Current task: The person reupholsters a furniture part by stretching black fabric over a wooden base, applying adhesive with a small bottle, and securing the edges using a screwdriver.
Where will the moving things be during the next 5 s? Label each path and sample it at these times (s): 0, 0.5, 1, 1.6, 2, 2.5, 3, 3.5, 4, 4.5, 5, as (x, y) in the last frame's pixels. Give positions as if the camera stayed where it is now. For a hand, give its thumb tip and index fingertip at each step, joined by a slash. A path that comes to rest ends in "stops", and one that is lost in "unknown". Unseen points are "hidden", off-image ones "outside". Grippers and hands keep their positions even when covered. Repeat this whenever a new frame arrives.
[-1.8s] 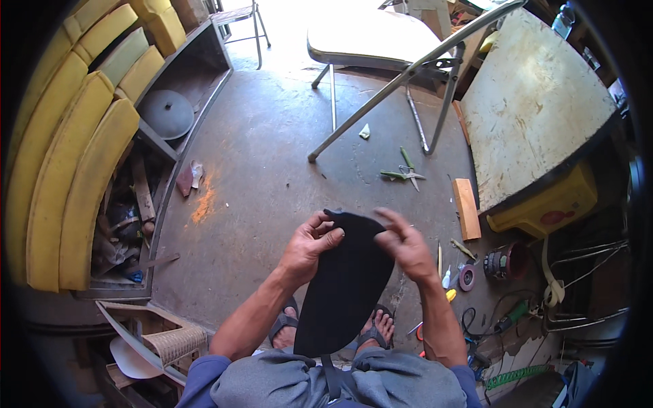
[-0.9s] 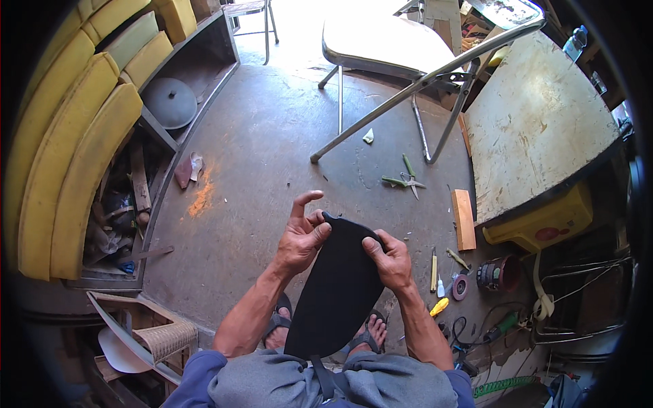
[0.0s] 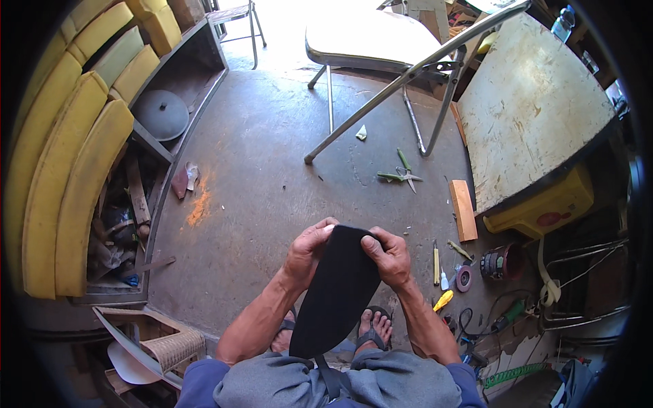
black fabric-covered wooden panel: (335, 290) (341, 295) (362, 293) (361, 296) (361, 298) (362, 298) (362, 299) (359, 302) (359, 302) (357, 301) (354, 301)
small white glue bottle: (444, 280) (444, 280) (444, 280) (444, 280) (444, 280) (441, 276) (445, 246) (418, 250) (419, 250) (431, 247) (452, 242)
left hand: (329, 226)/(341, 231) (346, 252)/(355, 253) (371, 263)/(365, 260) (371, 260)/(362, 258) (373, 263)/(364, 260) (375, 264)/(366, 261) (375, 264)/(368, 261) (378, 268)/(371, 263) (379, 267)/(372, 264) (372, 261)/(353, 253) (367, 257)/(346, 251)
right hand: (363, 240)/(357, 244) (369, 251)/(351, 243) (360, 253)/(359, 230) (445, 281)/(452, 273) (450, 277)/(458, 272) (438, 279)/(444, 276) (436, 256)/(440, 241) (408, 257)/(413, 248) (409, 257)/(413, 248) (425, 251)/(426, 245) (454, 253)/(451, 241)

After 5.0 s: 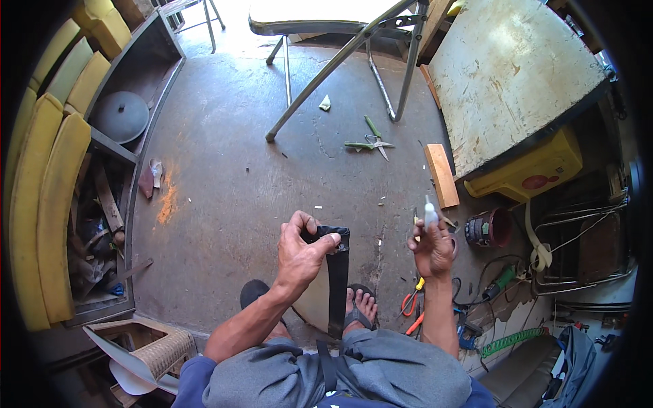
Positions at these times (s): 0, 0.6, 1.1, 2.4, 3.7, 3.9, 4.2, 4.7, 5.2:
black fabric-covered wooden panel: (326, 286) (326, 283) (326, 282) (317, 284) stops
small white glue bottle: (430, 213) (397, 237) (403, 239) (395, 239) (347, 252) (347, 251) (374, 236) (384, 249) (384, 249)
left hand: (336, 237)/(312, 233) (335, 238)/(310, 233) (332, 239)/(318, 221) (319, 248)/(311, 242) stops
right hand: (434, 224)/(430, 210) (391, 235)/(404, 227) (345, 231)/(342, 231) (399, 248)/(404, 239) (347, 259)/(352, 249) (348, 258)/(353, 248) (373, 242)/(379, 237) (336, 229)/(327, 239) (325, 240)/(327, 243)

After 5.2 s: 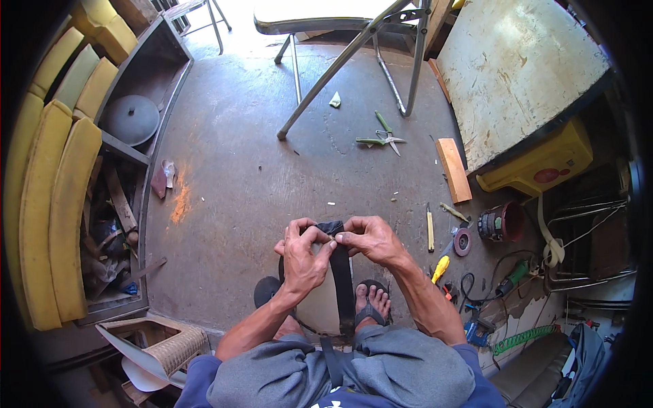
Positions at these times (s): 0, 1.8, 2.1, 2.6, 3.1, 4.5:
left hand: (332, 245)/(323, 238) (328, 253)/(322, 238) (325, 252)/(321, 244) (324, 253)/(323, 245) (326, 255)/(325, 245) (325, 254)/(318, 252)
right hand: (338, 236)/(340, 238) (332, 265)/(328, 253) (332, 265)/(328, 254) (334, 260)/(338, 242) (339, 254)/(337, 245) (398, 252)/(403, 239)

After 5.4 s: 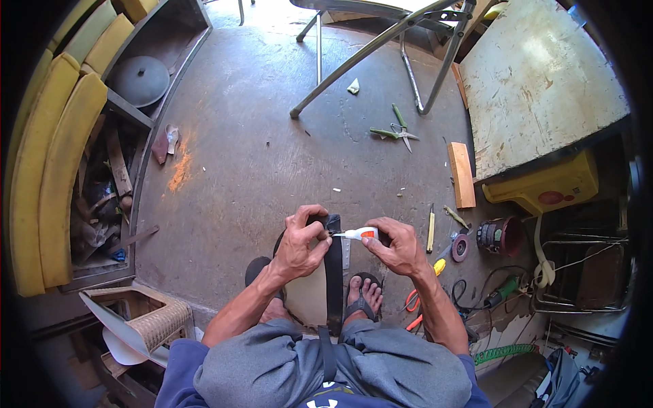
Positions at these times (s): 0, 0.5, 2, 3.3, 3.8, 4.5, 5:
small white glue bottle: (361, 235) (363, 227) (395, 248) (395, 248) hidden hidden hidden
orange-handled pliers: (440, 327) (440, 327) (440, 327) (377, 272) (368, 261) (368, 261) (375, 262)
left hand: (326, 243)/(321, 242) (326, 245)/(319, 242) (310, 236)/(315, 210) (321, 247)/(327, 223) stops
right hand: (366, 240)/(368, 227) (368, 234)/(369, 223) (414, 268)/(423, 261) (391, 301)/(377, 280) (391, 282)/(374, 257) (387, 278)/(379, 263) (400, 281)/(377, 255)

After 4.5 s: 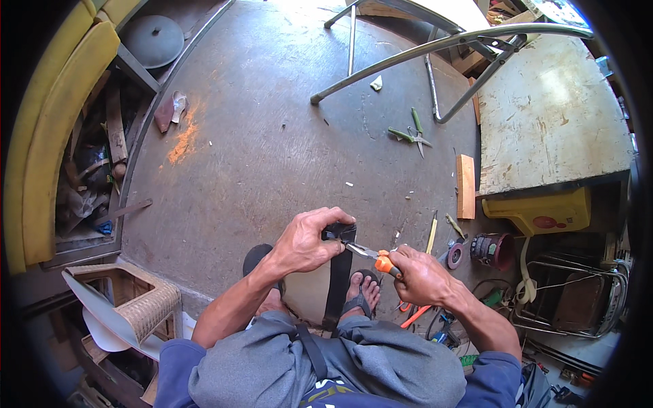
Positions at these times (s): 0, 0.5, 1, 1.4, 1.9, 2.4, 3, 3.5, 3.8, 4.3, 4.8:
black fabric-covered wooden panel: (319, 279) (320, 276) (321, 277) (320, 276) (320, 281) (323, 276) (309, 188) (356, 149) (405, 152) (414, 172) (402, 184)
orange-handled pliers: (382, 261) (388, 262) (385, 259) (386, 258) (386, 259) (384, 259) (396, 234) (446, 245) stops
left hand: (340, 247)/(349, 222) (340, 245)/(348, 220) (340, 247)/(348, 222) (339, 249)/(348, 224) (338, 251)/(349, 226) (339, 248)/(343, 223) (265, 223)/(267, 201) (332, 265)/(347, 264) (337, 250)/(322, 212) (324, 233)/(324, 230) (306, 177)/(308, 169)
right hand: (398, 279)/(391, 264) (410, 283)/(391, 256) (405, 279)/(390, 260) (406, 277)/(391, 258) (402, 274)/(391, 260) (406, 279)/(395, 260) (396, 250)/(399, 236) (373, 212)/(363, 200) (381, 212)/(376, 197) (397, 212)/(389, 200) (378, 225)/(372, 213)

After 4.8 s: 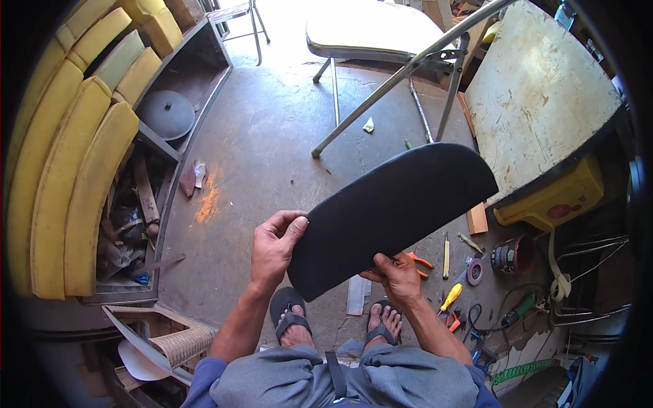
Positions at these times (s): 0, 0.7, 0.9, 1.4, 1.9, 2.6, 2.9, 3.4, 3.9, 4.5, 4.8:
black fabric-covered wooden panel: (390, 214) (352, 232) (347, 236) (335, 241) (351, 246) (322, 267) (325, 271) (312, 252) (326, 244) stops
left hand: (303, 223)/(306, 217) (298, 241)/(303, 246) (304, 242)/(311, 246) (306, 244)/(315, 240) (331, 267)/(332, 255) (280, 232)/(272, 209) (283, 237)/(272, 213) (256, 229)/(245, 207) (269, 235)/(246, 216) (271, 242)/(243, 229) (273, 244)/(252, 229)
right hand: (378, 255)/(371, 245) (367, 263)/(357, 261) (361, 270)/(353, 267) (360, 268)/(366, 256) (369, 223)/(366, 216) (350, 276)/(359, 272) (353, 278)/(361, 274) (370, 263)/(380, 241) (401, 238)/(407, 222) (402, 234)/(408, 218) (402, 230)/(409, 227)

